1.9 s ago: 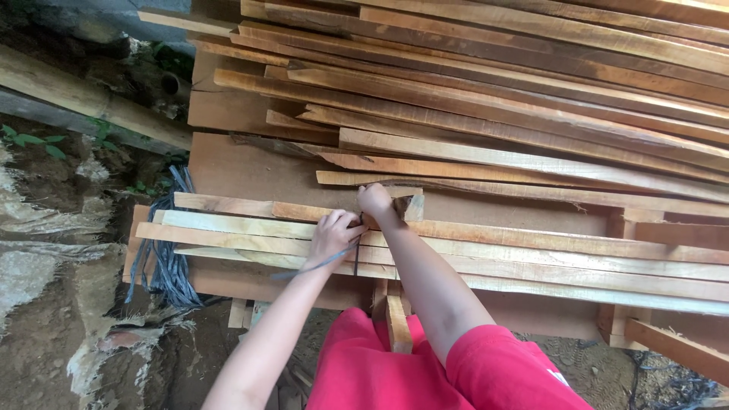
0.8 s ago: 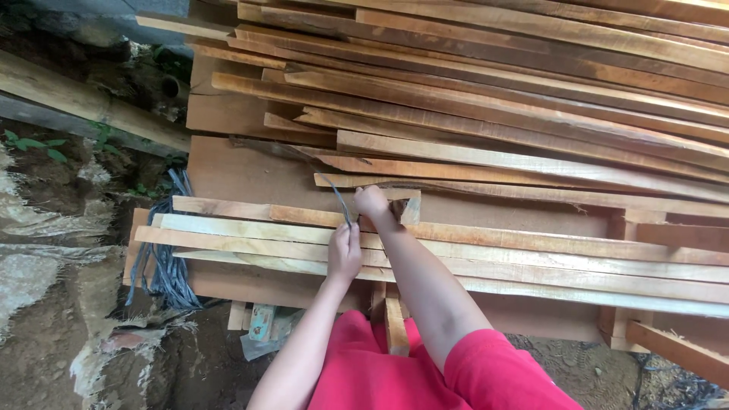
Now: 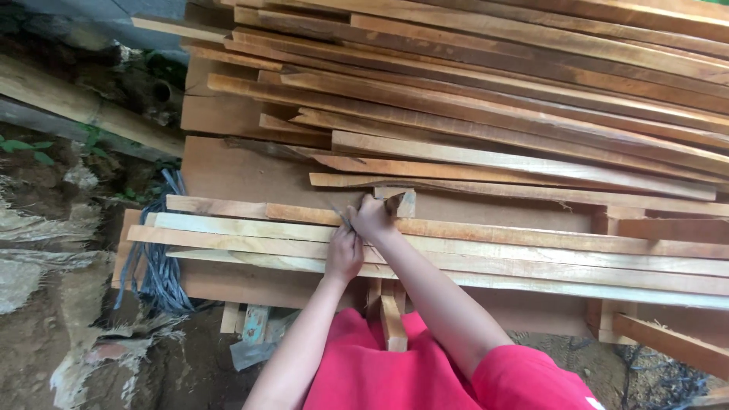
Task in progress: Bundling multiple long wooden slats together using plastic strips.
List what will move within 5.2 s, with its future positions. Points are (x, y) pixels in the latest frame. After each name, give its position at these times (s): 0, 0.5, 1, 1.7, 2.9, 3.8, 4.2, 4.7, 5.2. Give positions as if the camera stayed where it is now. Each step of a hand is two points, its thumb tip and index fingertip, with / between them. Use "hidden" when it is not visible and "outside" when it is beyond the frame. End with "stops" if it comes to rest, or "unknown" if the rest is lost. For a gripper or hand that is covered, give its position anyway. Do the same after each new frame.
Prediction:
dark plastic strip: (349, 225) (351, 220) (350, 230) (352, 226) (350, 206) (348, 221) stops
left hand: (360, 232)/(360, 244) (358, 230)/(363, 242) (356, 234)/(359, 242) (350, 191)/(352, 217) (347, 199)/(350, 191) (341, 208)/(338, 208) (339, 208)/(339, 209) (343, 210)/(341, 210) (348, 207)/(346, 208)
right hand: (349, 210)/(365, 208) (356, 209)/(364, 213) (358, 209)/(366, 213) (369, 211)/(371, 218) (345, 197)/(341, 199) (344, 199)/(348, 197) (347, 204)/(346, 203) (347, 205)/(341, 206) (349, 208)/(352, 214)

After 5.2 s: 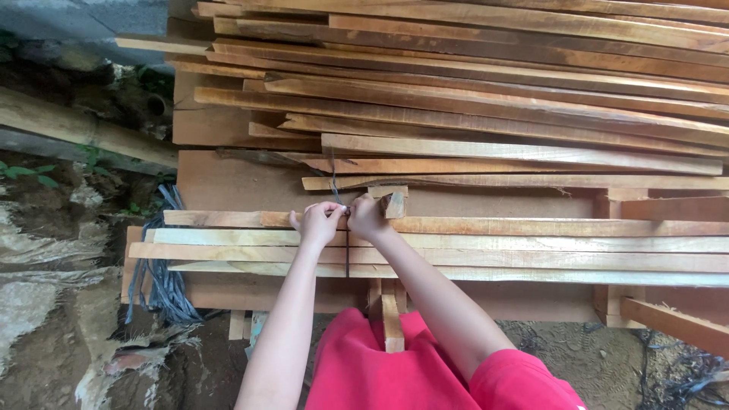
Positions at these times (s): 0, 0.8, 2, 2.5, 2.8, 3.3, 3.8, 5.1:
left hand: (345, 209)/(344, 210) (341, 214)/(339, 206) (337, 191)/(338, 191) (341, 188)/(341, 190) (344, 187)/(343, 188) (343, 183)/(343, 184) (352, 197)/(342, 183) (382, 264)/(354, 220)
right hand: (350, 209)/(353, 215) (349, 206)/(349, 202) (362, 232)/(363, 236) (357, 220)/(356, 223) (357, 213)/(352, 215) (351, 224)/(348, 235) (385, 249)/(393, 222) (398, 275)/(419, 215)

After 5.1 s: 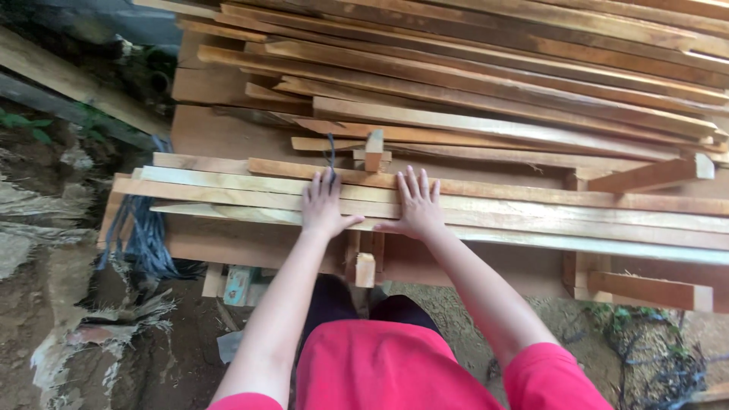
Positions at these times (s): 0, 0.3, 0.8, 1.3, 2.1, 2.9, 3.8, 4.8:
dark plastic strip: hidden hidden hidden (144, 201) (148, 188) (411, 173) (487, 204) (471, 191)
left hand: (362, 220)/(338, 177) (301, 217)/(297, 198) (150, 234)/(154, 231) (138, 226)/(134, 225) (142, 231)/(159, 233) (396, 163)/(394, 157) (494, 228)/(487, 222) (494, 195)/(482, 192)
right hand: (376, 228)/(398, 174) (337, 208)/(346, 184) (184, 212)/(189, 181) (159, 221)/(174, 192) (166, 195)/(168, 200) (430, 202)/(423, 200) (506, 209)/(495, 209) (489, 263)/(482, 266)

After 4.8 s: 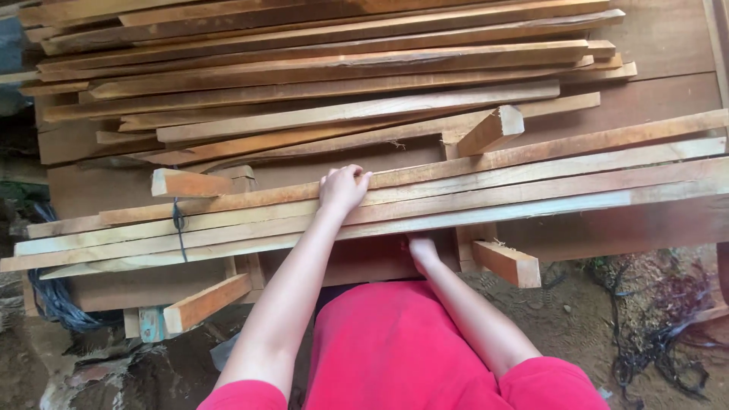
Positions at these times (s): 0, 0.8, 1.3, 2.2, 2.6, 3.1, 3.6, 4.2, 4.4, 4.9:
dark plastic strip: (360, 173) (387, 167) (404, 163) (390, 166) (396, 177) (400, 188) (412, 198) (410, 188) (409, 188) (404, 180)
left hand: (366, 178)/(360, 175) (423, 167)/(401, 183) (415, 157)/(416, 163) (396, 174)/(397, 173) (397, 183)/(399, 178) (397, 189)/(398, 182) (394, 177)/(396, 179) (404, 175)/(404, 177) (406, 172)/(406, 176) (402, 148)/(405, 154)
right hand: (404, 239)/(403, 242) (439, 215)/(425, 209) (425, 234)/(413, 232) (418, 215)/(419, 226) (407, 192)/(412, 199) (403, 194)/(410, 201) (401, 189)/(412, 203) (403, 152)/(401, 165) (406, 150)/(402, 160) (444, 168)/(418, 169)

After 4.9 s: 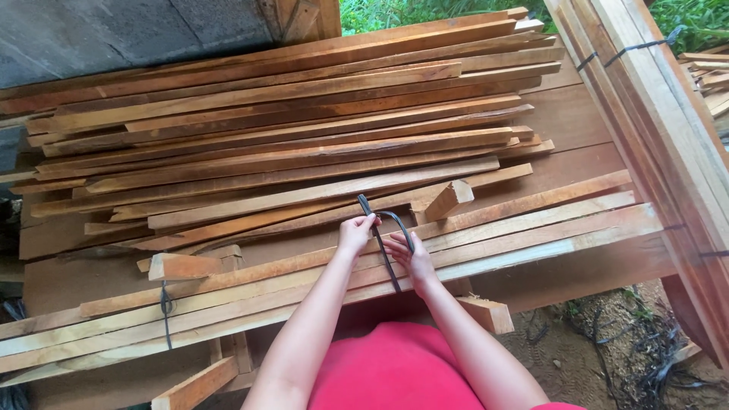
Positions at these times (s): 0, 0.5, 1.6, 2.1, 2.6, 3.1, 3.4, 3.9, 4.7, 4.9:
dark plastic strip: (380, 244) (379, 232) (381, 230) (385, 240) (380, 233) (378, 240) (378, 242) (379, 243) (374, 237) (378, 228)
left hand: (376, 214)/(379, 219) (361, 218)/(366, 222) (378, 219)/(379, 231) (380, 230)/(380, 231) (381, 234)/(381, 233) (380, 237)/(377, 237) (382, 235)/(378, 236) (382, 236)/(377, 237) (372, 226)/(372, 236) (375, 219)/(376, 229)
right hand: (416, 231)/(393, 233) (383, 241)/(380, 240) (379, 227)/(376, 236) (384, 223)/(387, 227) (385, 237)/(380, 230) (378, 246)/(379, 250) (381, 248)/(379, 252) (382, 251)/(380, 252) (381, 228)/(380, 235) (381, 232)/(379, 239)

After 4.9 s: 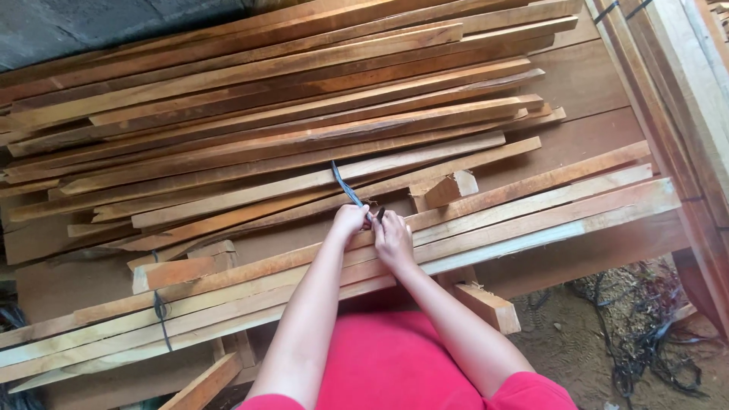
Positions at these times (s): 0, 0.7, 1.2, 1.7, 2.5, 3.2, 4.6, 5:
dark plastic strip: (372, 216) (369, 237) (371, 231) (373, 232) (377, 231) (373, 233) (375, 233) (380, 222)
left hand: (369, 206)/(371, 216) (371, 219)/(370, 231) (370, 216)/(372, 227) (371, 211)/(370, 227) (370, 214)/(368, 228) (368, 216)/(374, 227) (374, 210)/(381, 220) (375, 215)/(381, 220)
right hand: (375, 223)/(373, 230) (374, 253)/(375, 248) (377, 249)/(379, 246) (379, 250)/(380, 246) (379, 251)/(382, 247) (380, 252)/(379, 247) (381, 257)/(377, 254) (380, 207)/(380, 222)

